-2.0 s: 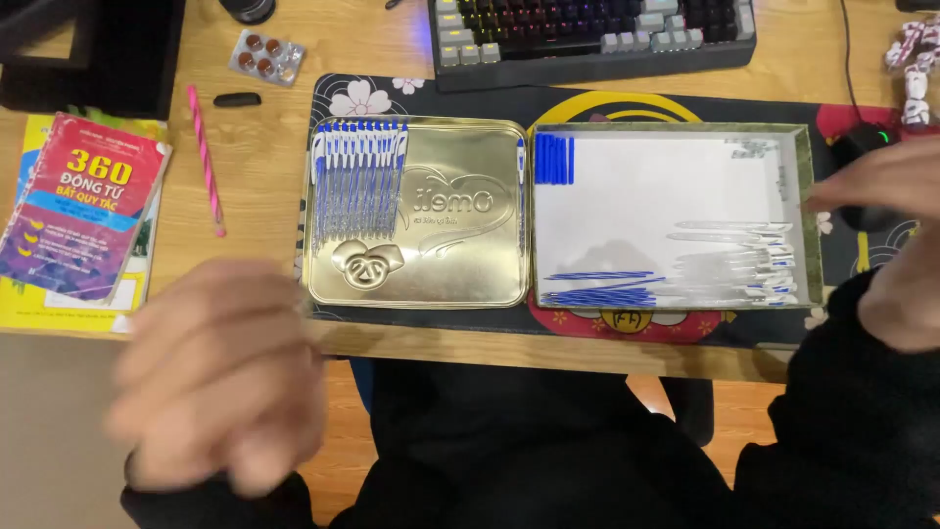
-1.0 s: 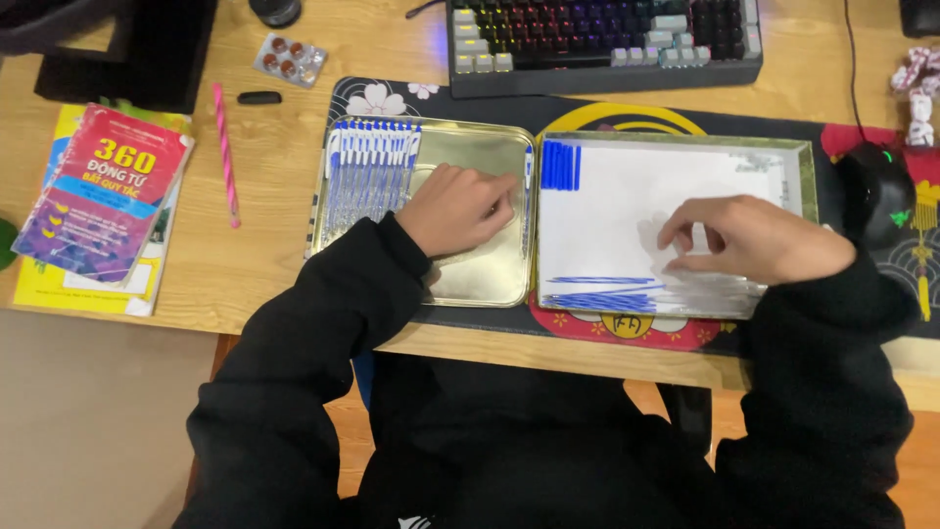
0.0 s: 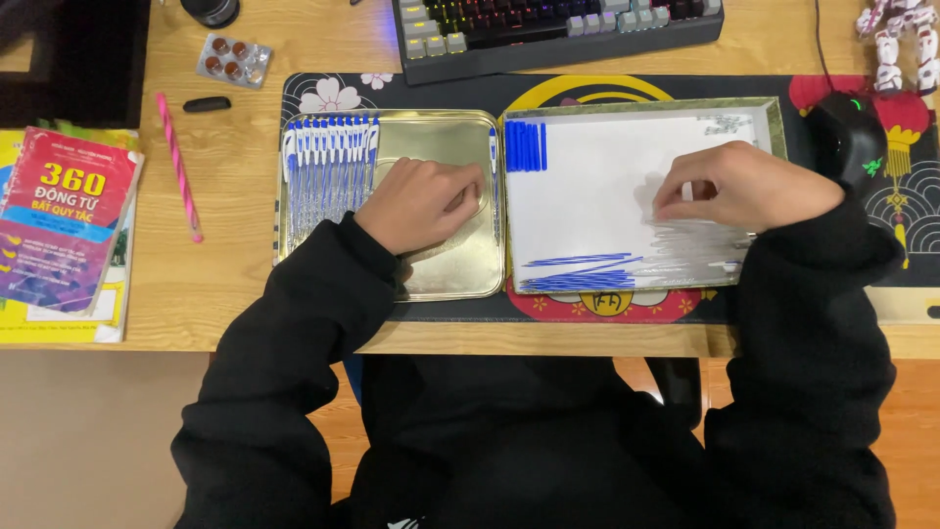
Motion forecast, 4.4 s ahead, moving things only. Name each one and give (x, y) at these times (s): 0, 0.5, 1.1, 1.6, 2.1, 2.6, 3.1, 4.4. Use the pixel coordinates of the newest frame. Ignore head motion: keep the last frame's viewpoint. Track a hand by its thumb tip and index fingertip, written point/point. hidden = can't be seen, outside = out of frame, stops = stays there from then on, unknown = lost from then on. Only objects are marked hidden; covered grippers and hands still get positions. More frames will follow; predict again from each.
clear pen barrel with white and blue clip: (705, 223) (664, 209) (560, 227) (568, 204) (561, 212) (557, 215) (560, 212) (544, 230)
left hand: (467, 187)/(467, 202) (465, 175)/(476, 181) (525, 228)/(541, 210) (520, 220)/(524, 208) (517, 224)/(518, 213) (515, 222)/(517, 213) (514, 220)/(519, 210) (537, 237)/(549, 204)
right hand: (666, 221)/(658, 213) (627, 213)/(619, 199) (564, 245)/(540, 223) (685, 149)/(688, 137) (730, 136)/(728, 120) (722, 128)/(732, 129) (773, 91)/(760, 90) (556, 225)/(548, 213)

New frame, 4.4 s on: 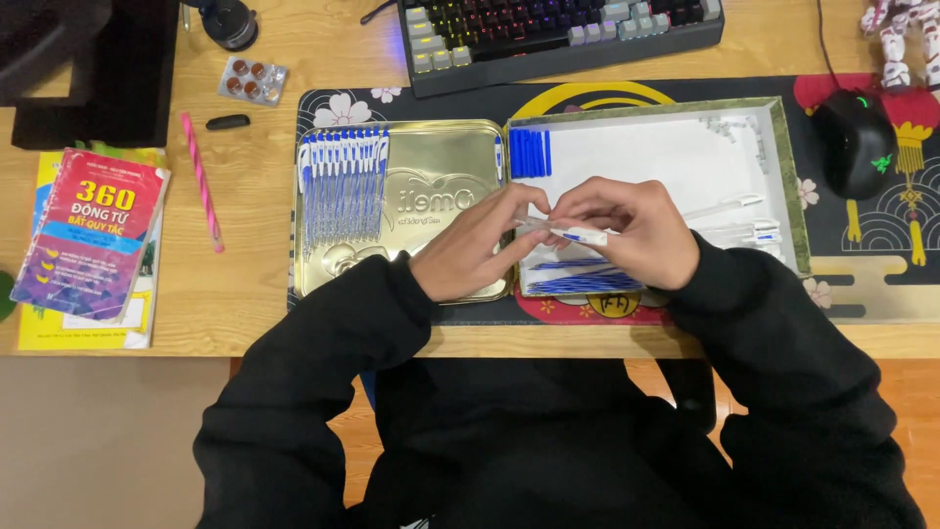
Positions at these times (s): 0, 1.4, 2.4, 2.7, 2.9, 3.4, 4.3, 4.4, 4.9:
clear pen barrel with white and blue clip: (549, 228) (507, 237) (526, 190) (528, 191) (535, 195) (532, 200) (495, 176) (497, 180) (512, 189)
small metal spring: hidden hidden (593, 181) (573, 177) hidden hidden hidden hidden hidden
blue ink refill: hidden hidden hidden hidden hidden hidden hidden (585, 279) (618, 233)
left hand: (542, 235)/(553, 203) (519, 200)/(516, 194) (520, 207)/(536, 195) (519, 201)/(545, 192) (522, 206)/(542, 186) (526, 205)/(548, 187) (496, 186)/(514, 186) (501, 192)/(516, 189) (514, 198)/(532, 193)
right hand: (561, 223)/(552, 211) (755, 113)/(767, 107) (600, 187)/(602, 172) (609, 178)/(607, 171) (607, 176)/(605, 162) (596, 190)/(585, 177) (581, 282)/(583, 274) (579, 282)/(584, 273) (613, 224)/(594, 220)

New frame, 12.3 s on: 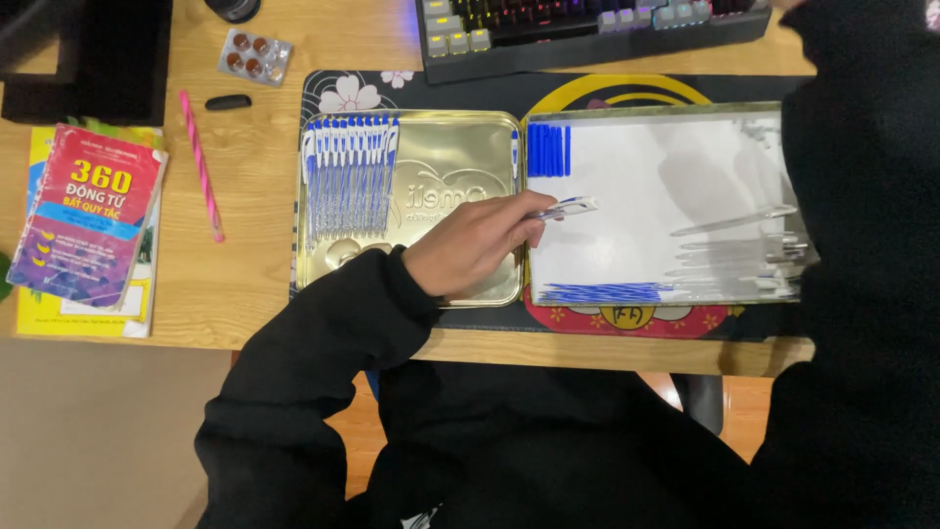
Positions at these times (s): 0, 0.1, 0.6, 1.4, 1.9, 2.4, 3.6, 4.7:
clear pen barrel with white and blue clip: (535, 216) (528, 205) (513, 176) (514, 178) (517, 179) (522, 199) (530, 207) (526, 198)
blue pen plunger: (568, 150) (568, 150) (568, 150) (575, 155) (590, 176) (607, 165) (633, 180) (622, 183)
left hand: (531, 225)/(558, 211) (526, 217)/(550, 200) (509, 191)/(529, 176) (515, 191)/(533, 174) (517, 193)/(534, 178) (526, 209)/(548, 190) (524, 220)/(557, 199) (521, 209)/(550, 186)

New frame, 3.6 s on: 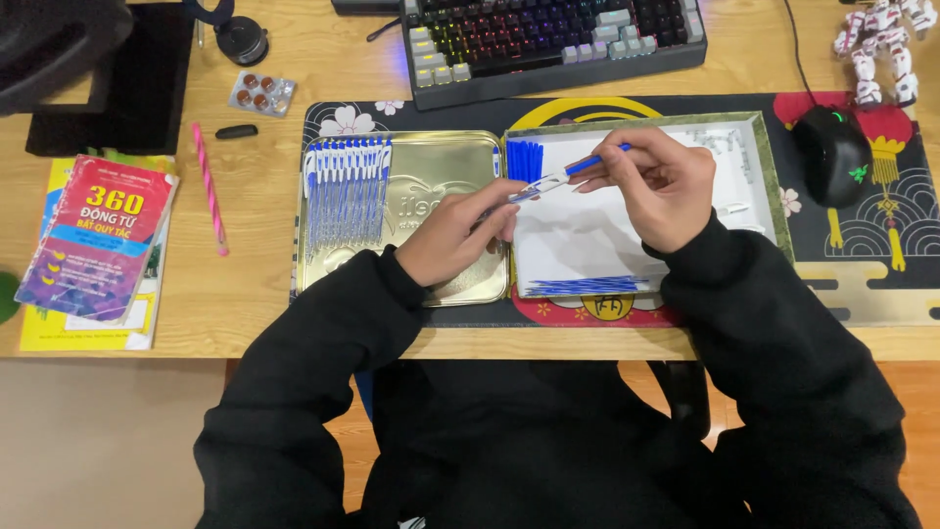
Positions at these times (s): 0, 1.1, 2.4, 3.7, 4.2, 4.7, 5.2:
clear pen barrel with white and blue clip: (513, 200) (509, 193) (515, 210) (501, 217) (424, 191) (410, 196) (390, 190)
blue pen plunger: (596, 159) (588, 163) (564, 215) (551, 201) (448, 155) (423, 156) (385, 141)
left hand: (508, 211)/(536, 192) (505, 203)/(529, 181) (510, 209)/(536, 191) (518, 219)/(529, 203) (437, 181)/(436, 146) (408, 185)/(402, 184) (388, 179)/(381, 172)
right hand: (608, 147)/(598, 151) (598, 154)/(589, 156) (574, 218)/(530, 211) (551, 207)/(530, 198) (562, 190)/(538, 182) (560, 183)/(543, 184) (553, 188)/(543, 193)

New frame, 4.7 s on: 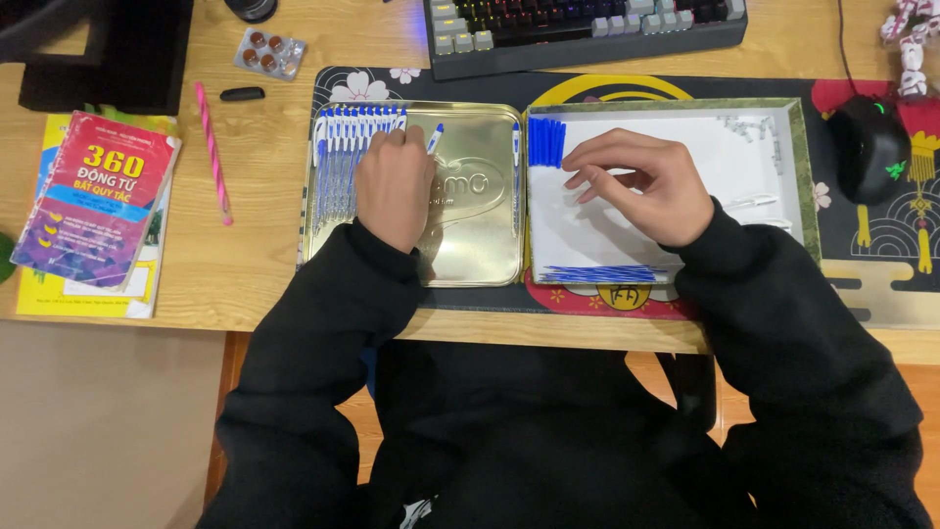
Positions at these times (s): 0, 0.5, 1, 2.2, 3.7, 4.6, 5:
clear pen barrel with white and blue clip: (423, 173) (402, 166) (401, 169) hidden hidden (408, 156) (408, 156)
blue pen plunger: (439, 131) (401, 113) (405, 116) hidden hidden (410, 114) (410, 114)
clear pen barrel with white clip: (739, 203) (739, 203) (739, 203) (739, 203) (739, 203) (698, 182) (570, 192)
left hand: (421, 162)/(415, 160) (401, 153)/(394, 146) (400, 145)/(390, 134) (414, 125)/(414, 120) (440, 134)/(447, 119) (467, 143)/(482, 130) (506, 175)/(524, 163)
right hand: (587, 167)/(569, 168) (579, 173)/(567, 177) (574, 193)/(560, 193) (593, 282)/(590, 273) (739, 246)/(726, 234) (697, 196)/(695, 175) (571, 201)/(575, 191)

